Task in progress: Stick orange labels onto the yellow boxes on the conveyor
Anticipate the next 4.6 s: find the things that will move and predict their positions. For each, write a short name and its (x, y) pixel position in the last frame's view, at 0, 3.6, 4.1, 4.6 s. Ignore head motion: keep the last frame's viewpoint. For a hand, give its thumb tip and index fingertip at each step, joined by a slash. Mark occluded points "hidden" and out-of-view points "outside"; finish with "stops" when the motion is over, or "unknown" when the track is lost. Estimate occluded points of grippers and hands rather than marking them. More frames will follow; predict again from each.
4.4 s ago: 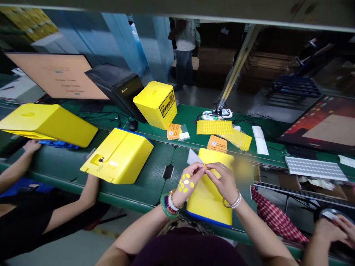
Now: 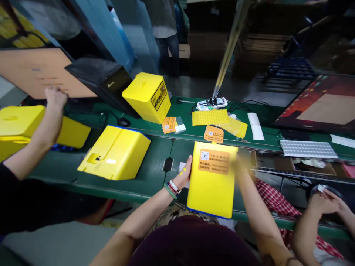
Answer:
yellow box with blue base: (212, 180) (192, 191) stops
yellow box with blue base: (115, 153) hidden hidden (174, 161)
right hand: (232, 142)/(223, 145) (190, 176)/(194, 175) (148, 185)/(148, 186) (167, 171)/(167, 172)

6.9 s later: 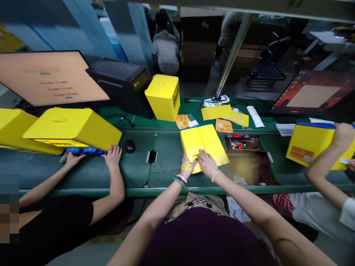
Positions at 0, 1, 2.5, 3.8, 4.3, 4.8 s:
yellow box with blue base: (203, 147) (216, 158) (217, 153) stops
orange printed label: hidden hidden (233, 115) (222, 156) (212, 145) (213, 135)
white label backing paper: hidden hidden hidden hidden (183, 159) (175, 164)
left hand: (196, 160)/(189, 152) (210, 150)/(212, 142) (215, 152)/(216, 143) (219, 160)/(221, 161) (173, 166)/(175, 168) (186, 151)/(190, 148)
right hand: (201, 161)/(197, 157) (235, 159)/(231, 157) unknown

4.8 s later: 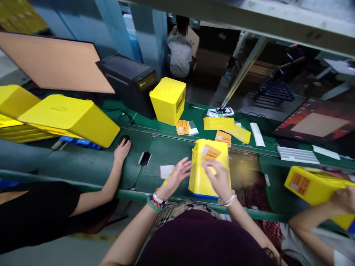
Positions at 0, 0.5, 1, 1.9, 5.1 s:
orange printed label: (211, 154) (209, 165) (217, 154) (216, 151) hidden
left hand: (180, 165)/(185, 161) (203, 166)/(208, 163) (207, 153)/(205, 155) (205, 152)/(203, 155) unknown
right hand: (207, 168)/(205, 168) (224, 168)/(223, 170) (227, 158)/(227, 160) (225, 155)/(225, 157) (225, 149)/(223, 147)

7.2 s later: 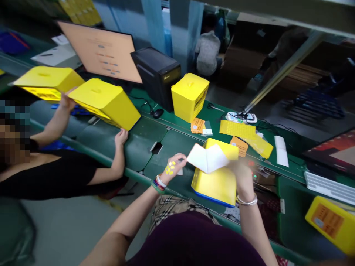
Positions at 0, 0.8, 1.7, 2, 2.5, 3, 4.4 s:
orange printed label: (217, 157) (217, 159) (225, 153) (224, 153) (224, 153) (224, 153) (222, 163)
white label backing paper: (197, 157) (190, 165) stops
left hand: (186, 161)/(187, 163) (211, 164)/(217, 161) (213, 151)/(211, 155) (212, 151)/(211, 155) (211, 151)/(210, 155) (211, 151)/(211, 154) (201, 157)/(211, 158)
right hand: (229, 163)/(227, 166) (229, 171)/(232, 165) (235, 161)/(234, 163) (234, 160)/(233, 162) (234, 160)/(233, 162) (234, 160)/(233, 162) (245, 146)/(235, 148)

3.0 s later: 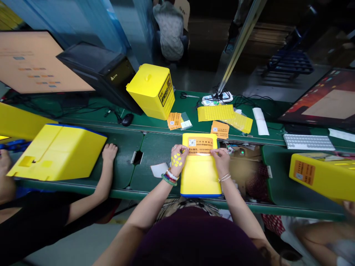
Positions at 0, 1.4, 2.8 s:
orange printed label: (200, 146) (199, 159) hidden
white label backing paper: (169, 170) (169, 170) (167, 181)
left hand: (186, 149)/(187, 153) (175, 160)/(188, 157) (159, 177)/(157, 170)
right hand: (212, 150)/(212, 152) (215, 136)/(208, 140) (185, 186)/(183, 177)

